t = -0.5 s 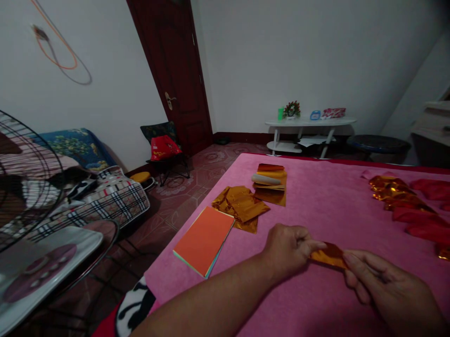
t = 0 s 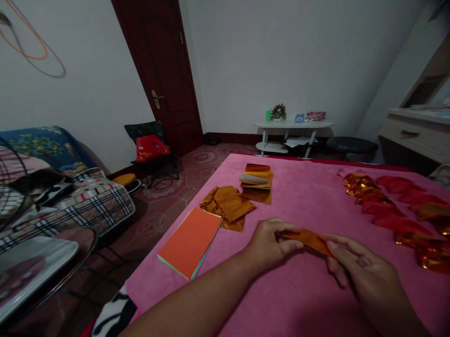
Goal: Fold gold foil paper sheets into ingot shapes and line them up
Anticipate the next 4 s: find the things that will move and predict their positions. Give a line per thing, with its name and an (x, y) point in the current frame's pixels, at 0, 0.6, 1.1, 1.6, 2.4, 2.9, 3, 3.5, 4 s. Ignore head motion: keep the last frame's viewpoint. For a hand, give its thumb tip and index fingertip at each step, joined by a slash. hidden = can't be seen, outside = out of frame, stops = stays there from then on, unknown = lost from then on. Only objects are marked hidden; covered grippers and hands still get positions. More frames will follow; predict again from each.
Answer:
small folded gold foil piece: (309, 242) (307, 243) (310, 245) (309, 247) (309, 250) (310, 251) (311, 250) (310, 248) (315, 238)
left hand: (308, 247)/(304, 231) (293, 239)/(305, 237) (294, 237)/(288, 249) (300, 236)/(288, 249) (297, 231)/(288, 248) (298, 232)/(290, 249) (298, 230)/(290, 250) (297, 233)/(292, 250) (298, 231)/(293, 248)
right hand: (328, 241)/(323, 240) (313, 248)/(313, 241) (324, 244)/(319, 246) (322, 244)/(320, 257) (322, 243)/(326, 270) (325, 244)/(321, 264) (326, 242)/(322, 264) (330, 244)/(337, 269) (342, 246)/(337, 261)

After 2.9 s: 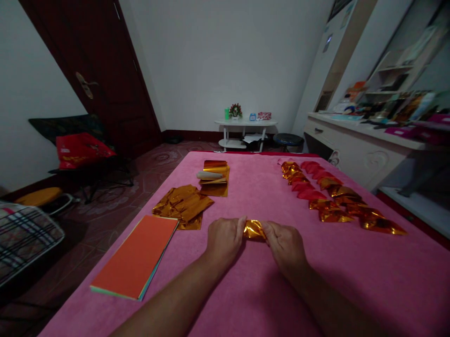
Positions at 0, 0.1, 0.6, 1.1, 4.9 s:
small folded gold foil piece: (254, 230) (254, 229) (254, 228) (257, 218) hidden
left hand: (244, 217)/(241, 233) (244, 215)/(241, 234) (244, 218)/(242, 233) (243, 216)/(242, 231) (254, 227)/(245, 241)
right hand: (263, 221)/(262, 238) (264, 220)/(263, 238) (266, 220)/(272, 239) (275, 220)/(272, 232) unknown

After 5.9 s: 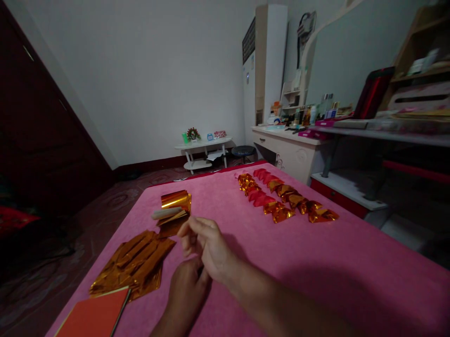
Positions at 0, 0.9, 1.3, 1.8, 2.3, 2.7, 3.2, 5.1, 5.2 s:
gold foil sheet with white backing: (153, 259) (153, 259) (153, 259) (153, 259) (153, 259) (153, 254) (157, 238) (214, 253) (213, 254)
left hand: (220, 241)/(218, 257) (215, 259)/(212, 277) (214, 259)/(212, 277) (177, 241)/(178, 252) (137, 245)/(139, 248) (158, 267)/(152, 254) (152, 247)/(156, 250) unknown
right hand: (190, 221)/(181, 239) (210, 218)/(204, 226) (209, 219)/(203, 228) (205, 221)/(201, 229) (202, 224)/(200, 230) (200, 226)/(199, 232) (193, 234)/(195, 222) (222, 250)/(219, 253) (221, 248)/(221, 252)

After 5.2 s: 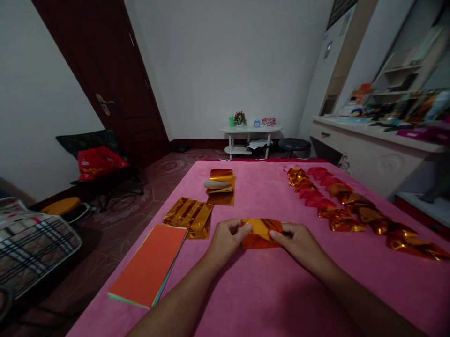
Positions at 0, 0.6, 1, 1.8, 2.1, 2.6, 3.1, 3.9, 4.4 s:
gold foil sheet with white backing: (261, 233) (259, 233) (259, 225) (257, 223) (260, 225) (261, 229) stops
left hand: (248, 225)/(244, 238) (251, 238)/(245, 232) (248, 224)/(246, 236) (245, 221)/(244, 233) (245, 221)/(242, 236) (246, 224)/(244, 229) (244, 222)/(244, 226) (242, 221)/(241, 228) (243, 221)/(241, 230)
right hand: (270, 231)/(266, 235) (270, 231)/(273, 230) (271, 219)/(274, 220) (273, 219)/(272, 226) (276, 216)/(275, 226) (276, 217)/(279, 224) (275, 217)/(274, 216) (276, 216)/(273, 218) (276, 216)/(274, 220)

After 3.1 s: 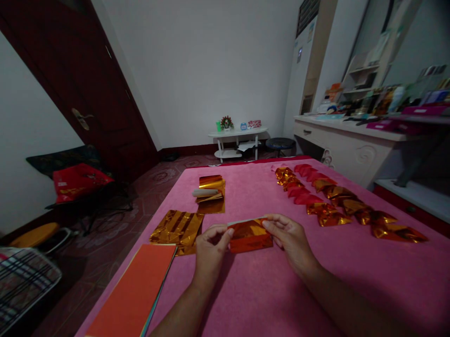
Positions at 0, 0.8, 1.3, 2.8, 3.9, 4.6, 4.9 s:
gold foil sheet with white backing: (250, 236) (249, 236) (250, 238) (255, 248) (258, 243) (258, 246) (251, 250)
left hand: (233, 230)/(234, 234) (231, 230)/(231, 237) (232, 230)/(231, 239) (243, 242)/(251, 246) (255, 249)/(256, 237) (248, 251)/(250, 247) (254, 269)/(251, 244)
right hand: (263, 221)/(263, 220) (264, 220)/(263, 222) (264, 219)/(263, 224) (267, 232)/(264, 236) (227, 236)/(240, 220) (235, 270)/(239, 242) (266, 297)/(262, 247)

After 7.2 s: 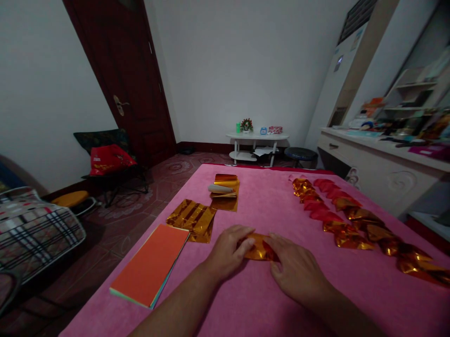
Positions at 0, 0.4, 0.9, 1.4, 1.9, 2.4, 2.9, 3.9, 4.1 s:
gold foil sheet with white backing: (259, 247) (258, 236) (256, 236) (256, 237) (256, 240) (256, 247) (262, 246) (269, 235) (270, 237)
left hand: (256, 238)/(260, 232) (248, 230)/(252, 232) (250, 228)/(248, 220) (248, 227)/(245, 220) (249, 230)/(246, 221) (237, 217)/(244, 215) (251, 233)/(247, 223) (248, 229)/(247, 214) (250, 234)/(255, 230)
right hand: (280, 260)/(266, 236) (278, 237)/(271, 231) (278, 235)/(270, 227) (278, 236)/(271, 226) (276, 242)/(270, 225) (277, 238)/(274, 242) (279, 235)/(279, 241) (289, 229)/(289, 235) (292, 228)/(289, 224)

